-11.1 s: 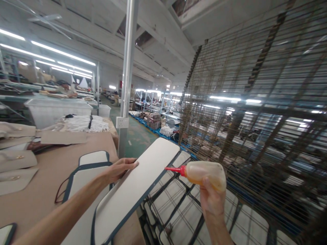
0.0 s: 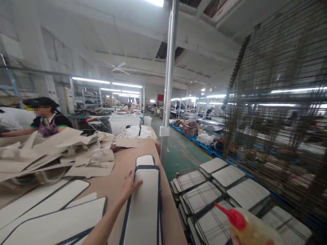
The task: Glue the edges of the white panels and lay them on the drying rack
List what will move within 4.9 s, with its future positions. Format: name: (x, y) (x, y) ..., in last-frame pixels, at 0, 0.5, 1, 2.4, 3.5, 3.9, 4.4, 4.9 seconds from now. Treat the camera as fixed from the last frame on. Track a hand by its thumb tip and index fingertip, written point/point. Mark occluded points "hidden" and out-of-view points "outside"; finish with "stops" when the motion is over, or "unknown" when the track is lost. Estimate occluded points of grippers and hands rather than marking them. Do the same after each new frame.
glue squeeze bottle with red nozzle: hidden hidden hidden hidden (273, 207) (284, 215) (301, 225) (321, 231)
white panel with dark trim: (144, 208) (144, 205) (157, 210) hidden outside outside outside outside
left hand: (139, 179)/(135, 170) (140, 180)/(137, 171) (152, 190)/(151, 179) unknown

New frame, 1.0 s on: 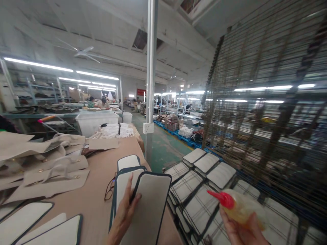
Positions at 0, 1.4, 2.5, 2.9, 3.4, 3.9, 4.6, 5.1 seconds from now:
glue squeeze bottle with red nozzle: hidden hidden (260, 193) (268, 198) (282, 205) (294, 206) (292, 204) (300, 215)
white panel with dark trim: (147, 214) hidden outside outside outside outside outside (149, 239)

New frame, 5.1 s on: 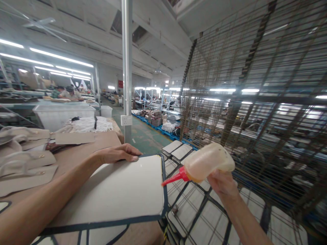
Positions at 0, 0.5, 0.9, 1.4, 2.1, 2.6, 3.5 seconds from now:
glue squeeze bottle with red nozzle: (207, 163) (209, 166) (212, 166) (210, 166) (202, 162) (197, 161) (207, 158)
white panel with dark trim: (113, 193) (116, 191) (117, 189) (129, 187) (131, 188) (134, 183) (144, 171)
right hand: (211, 167)/(208, 145) (213, 171)/(207, 147) (213, 171)/(216, 151) (209, 167)/(218, 156) (201, 163)/(209, 151) (197, 163)/(204, 151) (209, 161)/(213, 146)

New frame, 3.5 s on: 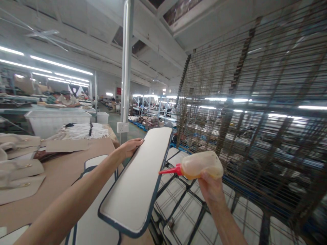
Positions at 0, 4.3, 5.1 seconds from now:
glue squeeze bottle with red nozzle: (201, 166) (170, 165) (175, 174)
white panel with dark trim: (139, 180) (151, 154) (147, 170)
left hand: (148, 142)/(146, 142) (136, 156)/(138, 151) (153, 152)/(151, 154)
right hand: (202, 169)/(206, 153) (173, 163)/(173, 162) (180, 176)/(179, 171)

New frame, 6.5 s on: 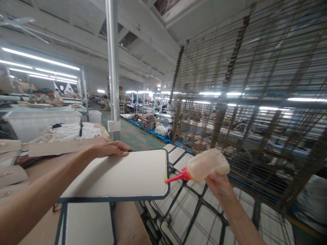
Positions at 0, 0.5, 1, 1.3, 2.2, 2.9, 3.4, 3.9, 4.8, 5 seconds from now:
glue squeeze bottle with red nozzle: (206, 165) (206, 169) (208, 170) (204, 169) (190, 175) (176, 187) (186, 157) (181, 164) (188, 162) (178, 179)
white panel with dark trim: (119, 176) (116, 178) (121, 185) (126, 184) (138, 179) (137, 166) (138, 181) (141, 181) (135, 179) (133, 173)
left hand: (129, 156)/(136, 156) (126, 156)/(131, 157) (128, 159)/(136, 157) (132, 160)/(137, 157) (138, 155)/(141, 152) (136, 149)/(138, 146) (139, 157)/(139, 157) (141, 162)/(145, 157) (137, 162)/(143, 157) (134, 160)/(138, 153)
right hand: (209, 170)/(208, 155) (208, 174)/(209, 158) (207, 171)/(217, 161) (203, 170)/(214, 161) (188, 177)/(196, 163) (175, 193)/(182, 174) (185, 159)/(194, 150) (176, 172)/(186, 162) (184, 168)/(195, 158) (183, 175)/(191, 164)

